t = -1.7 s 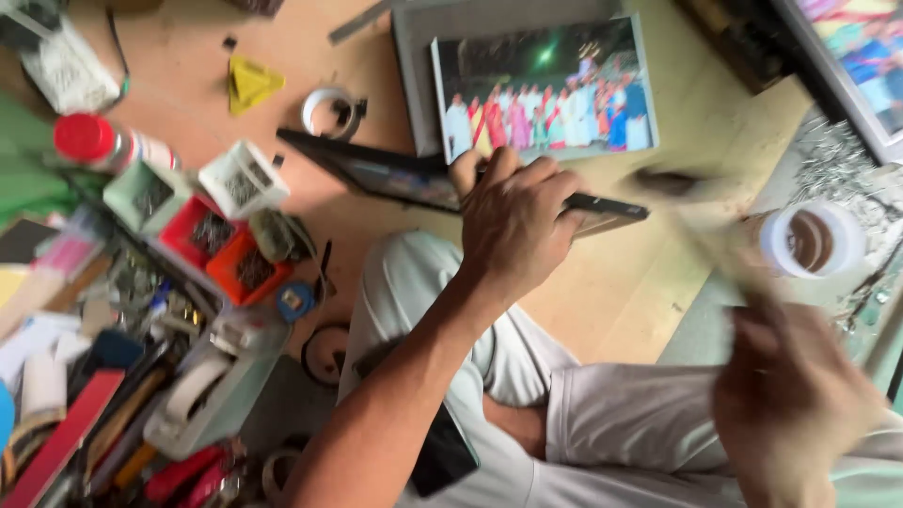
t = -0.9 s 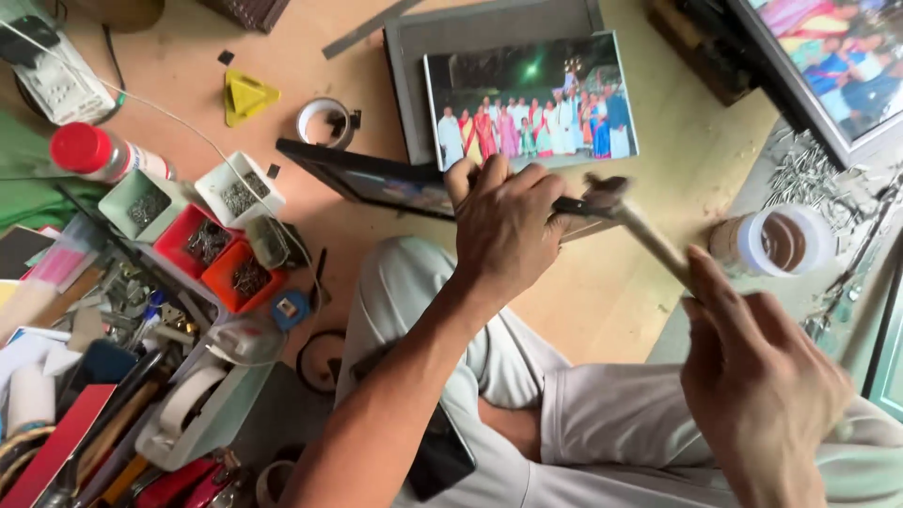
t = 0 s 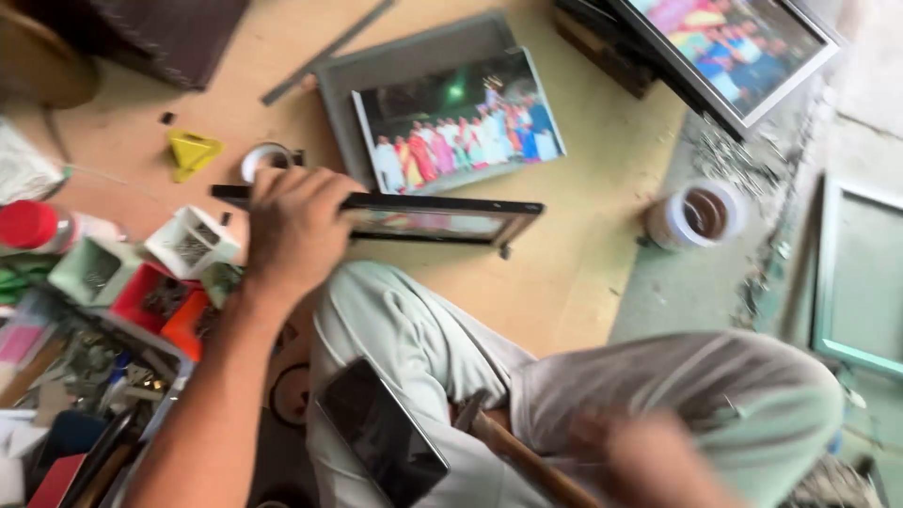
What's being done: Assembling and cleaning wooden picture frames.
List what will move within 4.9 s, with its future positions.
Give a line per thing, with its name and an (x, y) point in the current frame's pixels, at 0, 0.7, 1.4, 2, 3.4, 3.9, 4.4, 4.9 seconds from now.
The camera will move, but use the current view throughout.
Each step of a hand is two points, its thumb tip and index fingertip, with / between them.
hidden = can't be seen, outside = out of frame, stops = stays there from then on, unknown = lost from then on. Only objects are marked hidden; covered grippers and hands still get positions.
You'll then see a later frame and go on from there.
black picture frame with photo: (388, 216) (458, 197) (454, 210) (448, 201) (455, 200) (450, 202) (447, 207) (456, 208)
hammer with wooden handle: (522, 459) (522, 459) (522, 459) (522, 459) (522, 459) (522, 459) (522, 459) (506, 439)
left hand: (364, 212)/(365, 192) (456, 201)/(434, 181) (446, 204)/(424, 189) (439, 204)/(428, 187) (429, 195)/(443, 180) (445, 193)/(446, 172) (457, 190)/(448, 190) (459, 185)/(449, 189)
right hand: (612, 435)/(597, 410) (699, 217)/(703, 213) (688, 205)/(699, 197) (721, 173)/(717, 171) (475, 179)/(476, 184) (470, 202)/(479, 145) (609, 394)/(614, 354) (541, 463)/(523, 422)

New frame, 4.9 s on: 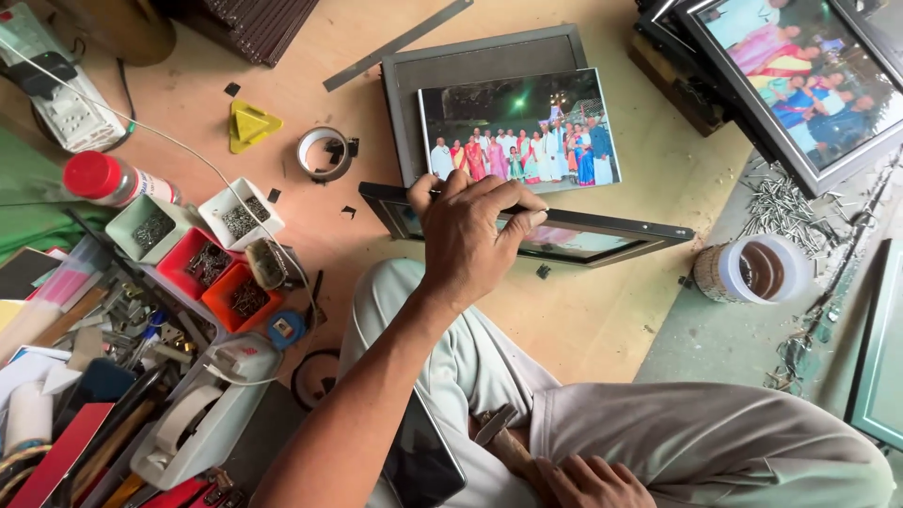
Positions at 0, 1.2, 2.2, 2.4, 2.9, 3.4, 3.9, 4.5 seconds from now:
black picture frame with photo: (536, 229) (530, 221) (530, 221) (535, 223) (536, 221) (535, 222) (535, 229) (612, 236)
hammer with wooden handle: (525, 463) (615, 254) (741, 270) (642, 259) (603, 251) (603, 240) (525, 481) (541, 453)
left hand: (544, 206)/(533, 209) (540, 208)/(529, 210) (543, 224)/(530, 200) (538, 219)/(532, 196) (544, 219)/(525, 200) (544, 220)/(526, 199) (538, 221)/(532, 199) (536, 225)/(543, 204)
right hand: (556, 494)/(543, 449) (664, 289)/(667, 249) (696, 295)/(707, 259) (663, 281)/(672, 239) (644, 288)/(640, 258) (634, 281)/(635, 242) outside/(551, 484) (765, 237)/(781, 258)

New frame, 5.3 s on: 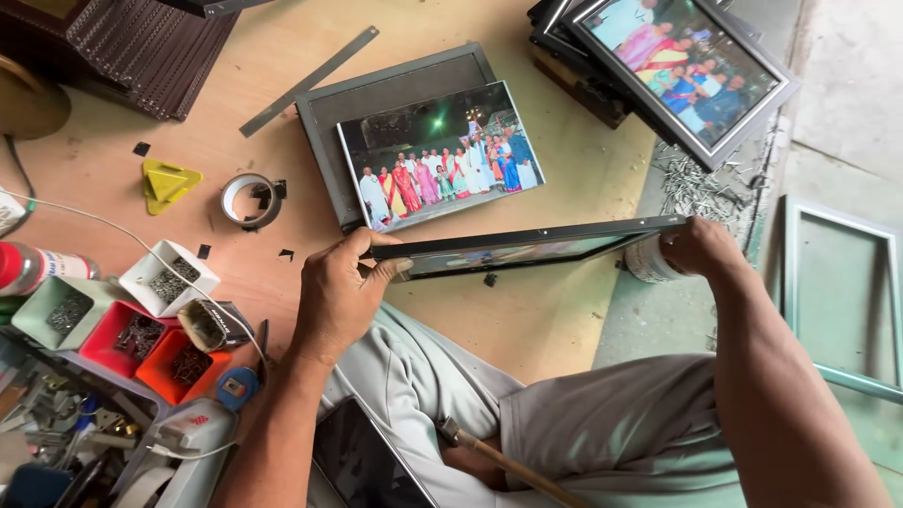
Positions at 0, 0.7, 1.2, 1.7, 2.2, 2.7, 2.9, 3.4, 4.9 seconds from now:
black picture frame with photo: (522, 251) (501, 267) (485, 270) (491, 272) (510, 266) (510, 259) (511, 262) (511, 262) (524, 254)
hammer with wooden handle: (508, 463) (508, 463) (508, 463) (508, 463) (508, 463) (506, 444) (557, 382) (513, 310) (513, 306)
left hand: (407, 261)/(393, 245) (413, 281)/(403, 266) (412, 289)/(405, 271) (416, 286)/(414, 275) (412, 286)/(411, 280) (411, 283)/(408, 275) (412, 283)/(408, 276) (410, 283)/(406, 277) (414, 286)/(406, 269)
right hand: (669, 240)/(672, 242) (646, 231)/(638, 235) (436, 279)/(428, 268) (426, 286)/(424, 282) (421, 306)/(409, 273) (542, 461)/(525, 428) (581, 414)/(573, 386) (570, 338)/(558, 299) (589, 347)/(571, 321)

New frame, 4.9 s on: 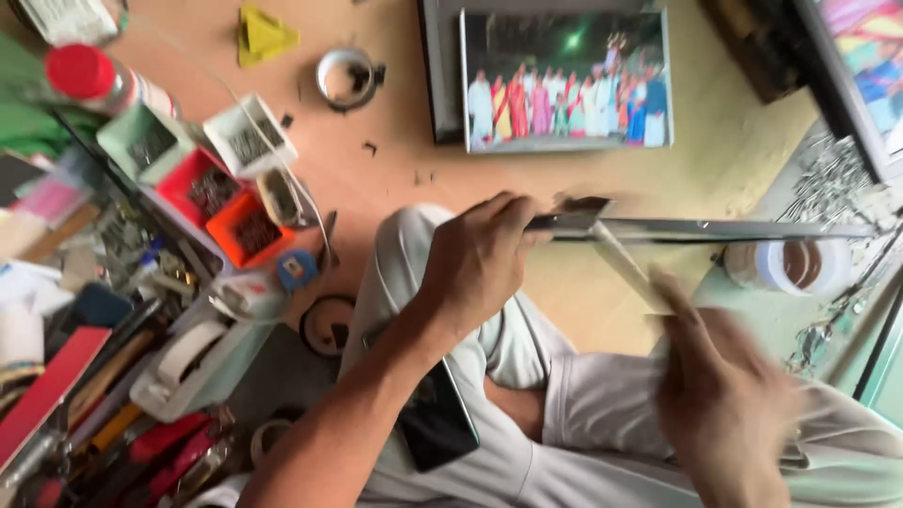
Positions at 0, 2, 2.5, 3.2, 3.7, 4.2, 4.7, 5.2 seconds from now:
black picture frame with photo: (684, 230) (742, 243) (658, 173) (677, 192) (651, 193) (659, 179) (593, 177) (594, 175)
hammer with wooden handle: (638, 282) hidden hidden (542, 416) stops
left hand: (535, 231)/(534, 211) (682, 232)/(666, 210) (536, 132)/(483, 65) (522, 179)/(517, 149) (542, 163)/(544, 150) (640, 177)/(639, 158) (569, 175)/(585, 154) (581, 179)/(589, 153)
right hand: (716, 350)/(710, 317) (844, 359)/outside (727, 205)/(751, 191) (509, 223)/(557, 98) (863, 225)/(863, 210) (760, 251)/(753, 244) (817, 253)/(813, 252) (865, 242)/(855, 228)

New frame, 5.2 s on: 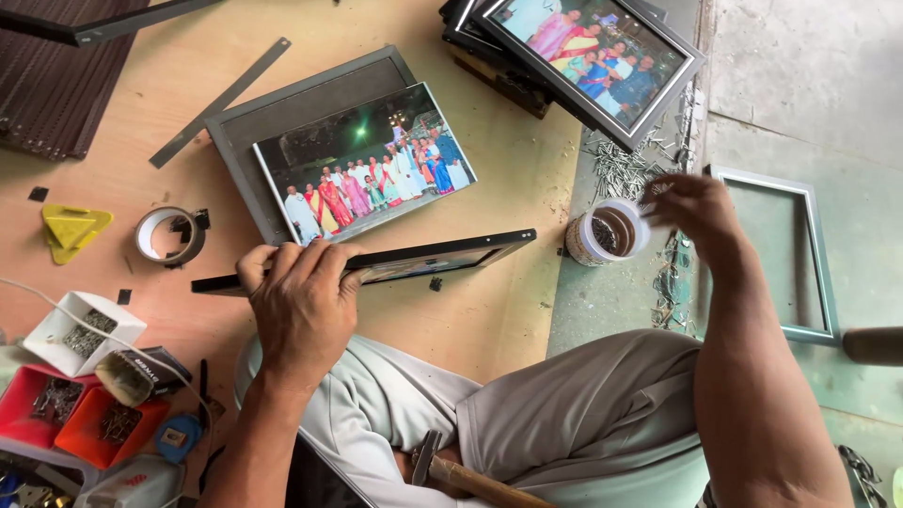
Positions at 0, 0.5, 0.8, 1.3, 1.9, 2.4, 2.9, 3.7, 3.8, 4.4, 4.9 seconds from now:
black picture frame with photo: (374, 265) (377, 263) (368, 265) (372, 266) (362, 262) (346, 254) (350, 255) (350, 269) stops
hammer with wooden handle: (483, 487) (483, 487) (483, 487) (483, 487) (483, 487) (483, 487) (483, 487) (483, 487) (483, 487) (488, 455) (459, 283)
left hand: (367, 272)/(358, 251) (356, 270)/(352, 250) (345, 270)/(340, 246) (353, 261)/(337, 243) (357, 256)/(333, 236) (325, 244)/(321, 234) (334, 250)/(329, 236) (345, 259)/(331, 247) (348, 259)/(336, 257) (346, 251)/(336, 256) (345, 252)/(335, 256)
right hand: (653, 202)/(644, 193) (608, 229)/(608, 226) (611, 229)/(612, 229) (636, 226)/(635, 221) (559, 180)/(562, 181) (359, 226)/(364, 222) (358, 232)/(359, 230) (373, 357)/(407, 247) (362, 419)/(388, 307) (522, 464)/(503, 433) (501, 320)/(503, 279)

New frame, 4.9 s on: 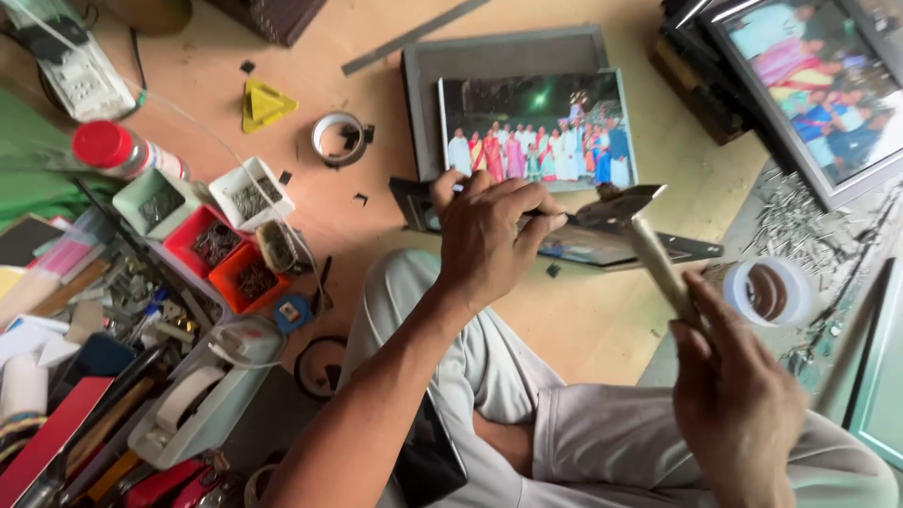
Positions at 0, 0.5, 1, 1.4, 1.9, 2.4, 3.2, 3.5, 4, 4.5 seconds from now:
black picture frame with photo: (557, 233) (560, 227) (559, 217) (556, 228) (555, 228) (556, 217) (562, 230) (640, 216) (657, 235) (641, 243)
hammer with wooden handle: (670, 282) (666, 269) (813, 278) (635, 258) (629, 262) (624, 241) (574, 445) stops
left hand: (563, 213)/(549, 213) (567, 209)/(553, 211) (550, 212)/(544, 190) (538, 214)/(542, 194) (533, 212)/(549, 189) (540, 210)/(550, 187) (545, 211)/(552, 198) (601, 194)/(605, 183) (509, 219)/(516, 193) (492, 237)/(489, 219)
right hand: (686, 335)/(702, 296) (726, 335)/(712, 304) (752, 329)/(758, 287) (690, 312)/(688, 263) (705, 312)/(691, 266) (676, 297)/(682, 248) (705, 408)/(689, 387) (760, 275)/(762, 279) (757, 304)/(760, 307) (764, 271)/(763, 273)

